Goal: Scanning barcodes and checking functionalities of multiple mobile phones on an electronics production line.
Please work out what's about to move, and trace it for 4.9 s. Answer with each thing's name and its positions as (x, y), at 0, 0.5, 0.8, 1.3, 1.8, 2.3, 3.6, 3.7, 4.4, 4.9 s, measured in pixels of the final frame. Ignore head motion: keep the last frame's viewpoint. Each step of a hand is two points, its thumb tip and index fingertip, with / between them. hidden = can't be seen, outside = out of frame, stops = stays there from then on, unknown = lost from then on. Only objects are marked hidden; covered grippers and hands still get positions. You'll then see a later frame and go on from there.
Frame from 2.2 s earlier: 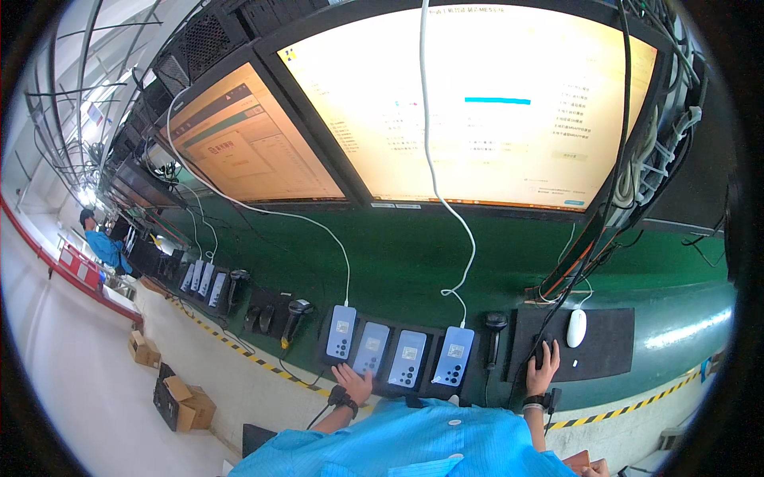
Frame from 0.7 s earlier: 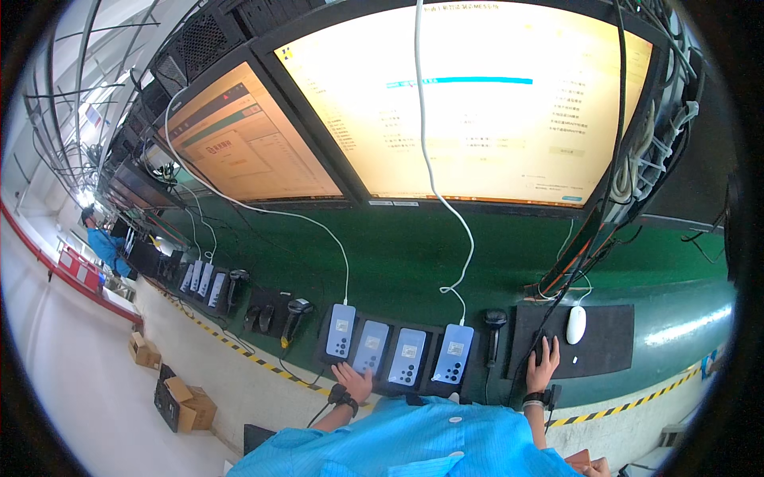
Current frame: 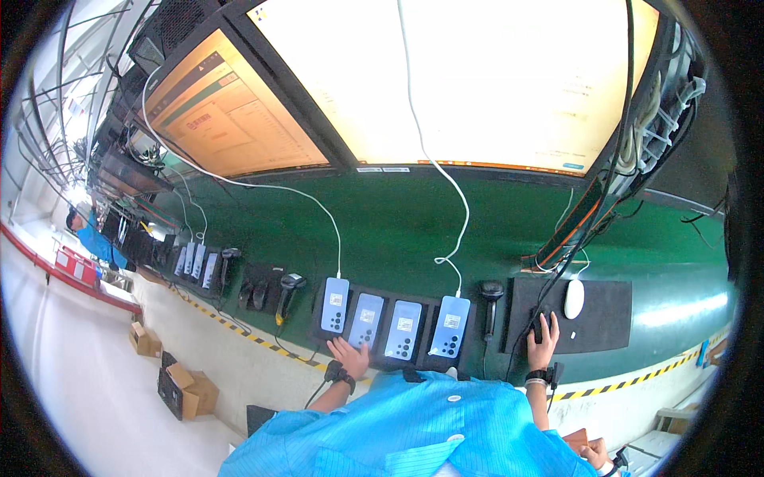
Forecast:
white USB cable: (464, 215) (464, 215) (464, 215) (464, 215) (464, 215) (464, 215) (463, 248) (470, 251) (457, 255) (457, 255)
white USB cable: (306, 196) (306, 196) (306, 196) (306, 196) (306, 196) (306, 196) (306, 196) (306, 196) (306, 196) (352, 225)
right hand: (535, 334)/(544, 316) (534, 331)/(544, 314) (534, 334)/(544, 316) (535, 336)/(544, 318) (536, 334)/(545, 316) (534, 333)/(545, 315) (453, 297)/(466, 297) (460, 293)/(466, 301) (456, 282)/(475, 286) (343, 277)/(351, 281)

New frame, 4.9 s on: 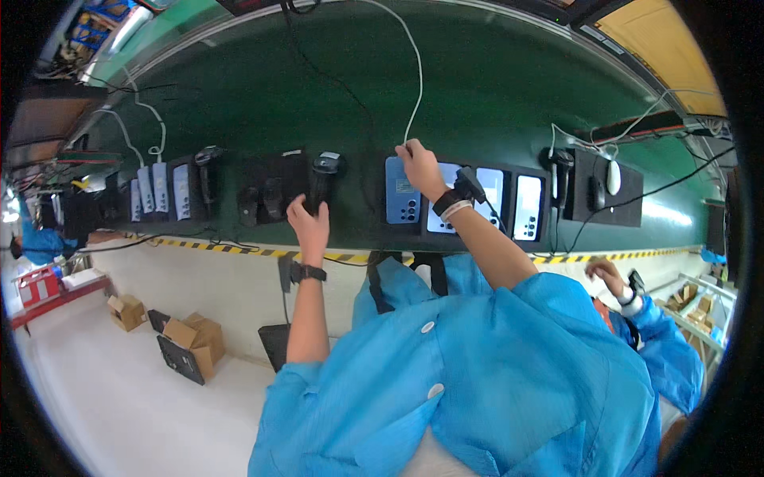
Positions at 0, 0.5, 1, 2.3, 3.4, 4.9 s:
white USB cable: (420, 78) (422, 100) (433, 99) (429, 81) (490, 121) (442, 93)
black and yellow barcode scanner: (323, 176) (355, 198) (420, 209) (330, 170) stops
light blue phone: (443, 203) (443, 203) (443, 203) (443, 203) (450, 216) (437, 188)
left hand: (319, 203)/(302, 197) (365, 220)/(359, 213) (426, 230)/(424, 231) (342, 178)/(323, 176) (451, 215)/(452, 201) (326, 314)/(333, 311)
right hand: (398, 147)/(405, 151) (456, 192)/(470, 177) (448, 190)/(463, 174) (444, 201)/(452, 196) (455, 198)/(456, 192) (346, 251)/(344, 245)

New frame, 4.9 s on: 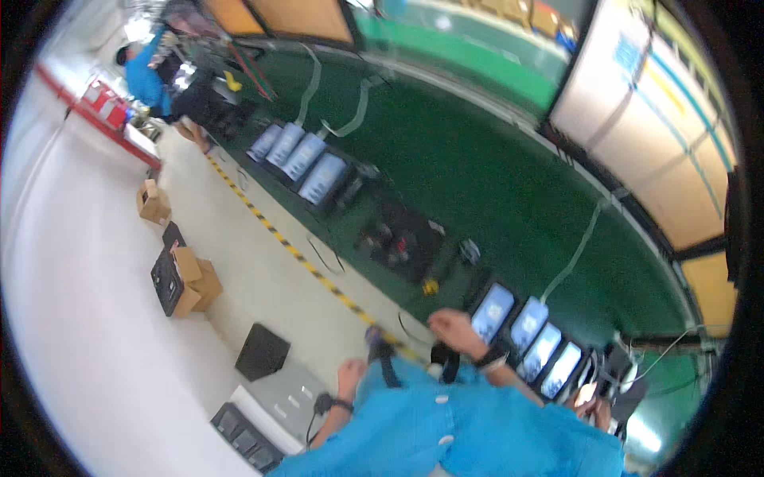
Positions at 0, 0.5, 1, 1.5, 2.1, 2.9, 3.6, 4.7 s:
white USB cable: (359, 116) (359, 116) (353, 128) (342, 134) (368, 125) stops
white USB cable: (314, 81) (314, 81) (314, 81) (314, 81) (314, 81) (310, 74) (294, 72) (294, 72)
left hand: (358, 362)/(363, 363) (304, 345)/(310, 346) (258, 269)/(268, 270) (264, 194)/(269, 197) (268, 149)/(271, 151) (276, 154)/(278, 144) (270, 153)/(270, 152) (239, 165)/(242, 165)
right hand: (433, 328)/(433, 323) (289, 308)/(298, 306) (330, 148)/(342, 146) (336, 141)/(341, 147) (332, 134)/(342, 140) (326, 122)/(330, 127) (322, 193)/(338, 184) (265, 157)/(273, 153)

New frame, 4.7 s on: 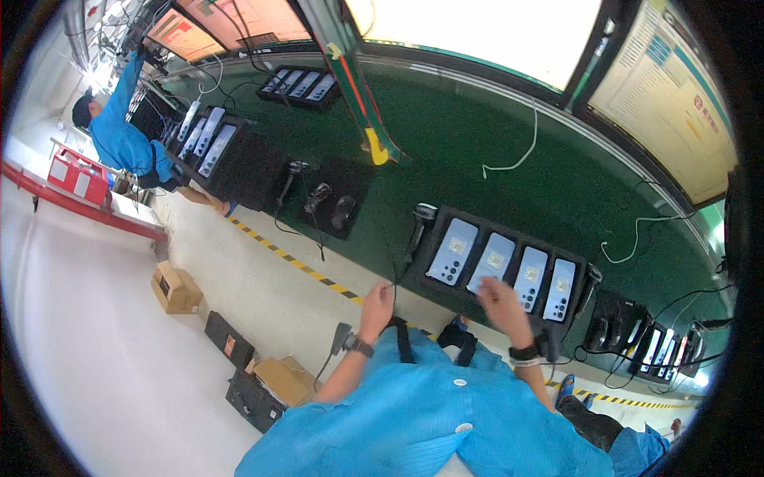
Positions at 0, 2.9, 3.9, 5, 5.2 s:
black foam tray of phones: (298, 85) (307, 136) (304, 159) (501, 279) (502, 271)
light blue phone: (320, 88) (311, 150) (306, 175) (562, 304) (560, 290)
light blue phone: (276, 80) (278, 106) (280, 117) (440, 252) (449, 251)
left hand: (390, 290)/(388, 286) (277, 169)/(289, 168) (287, 165)/(299, 163) (414, 262)/(410, 242) (418, 264)/(408, 241)
right hand: (482, 294)/(484, 282) (303, 183)/(308, 167) (305, 196)/(314, 187) (579, 307)/(588, 299) (586, 284)/(597, 278)

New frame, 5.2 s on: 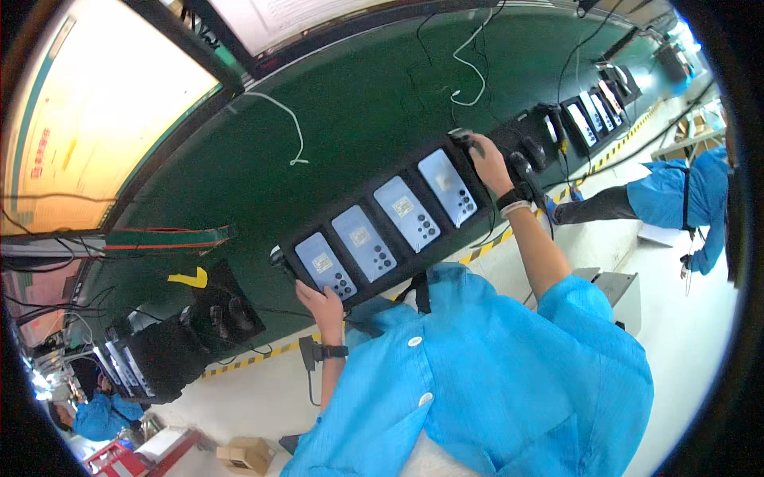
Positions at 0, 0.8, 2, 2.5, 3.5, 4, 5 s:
white USB cable: (480, 78) (480, 78) (480, 75) (486, 76) (492, 105) (492, 111) (462, 95)
black barcode scanner: (463, 141) (466, 184) (459, 140) stops
light blue phone: (448, 187) (455, 186) (455, 186) (455, 186) (463, 194) (464, 195) (446, 187)
left hand: (325, 289)/(299, 282) (442, 182)/(418, 149) (435, 184)/(423, 171) (443, 185)/(431, 162) (465, 187)/(455, 178) (465, 190)/(453, 182) (298, 275)/(293, 275)
right hand: (469, 150)/(473, 133) (474, 206)/(478, 208) (469, 105)/(467, 110) (494, 131)/(486, 132) (465, 168)/(458, 167) (464, 172)/(459, 168) (328, 163)/(329, 144)

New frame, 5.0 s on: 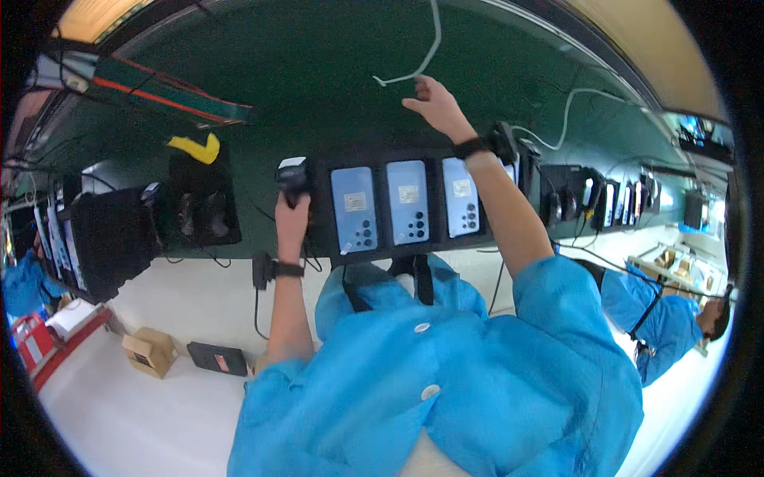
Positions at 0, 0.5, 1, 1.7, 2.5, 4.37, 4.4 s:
white USB cable: (431, 52) (405, 97) (407, 106) (438, 120) (490, 151) (417, 72) (417, 72)
black barcode scanner with white label: (292, 179) (334, 228) (340, 223) (308, 166) (303, 172) hidden hidden
light blue phone: (355, 210) (355, 210) (355, 210) (355, 210) (364, 223) (439, 224) (439, 224)
left hand: (305, 194)/(297, 191) (346, 250)/(340, 243) (349, 248)/(346, 243) (320, 177)/(306, 175) (368, 216)/(363, 203) (520, 380)/(510, 376) (527, 376)/(517, 372)
right hand: (406, 97)/(415, 79) (359, 190)/(371, 171) (359, 196)/(372, 174) (348, 222)/(359, 203) (387, 194)/(382, 190) (586, 337)/(581, 323) (585, 350)/(580, 338)

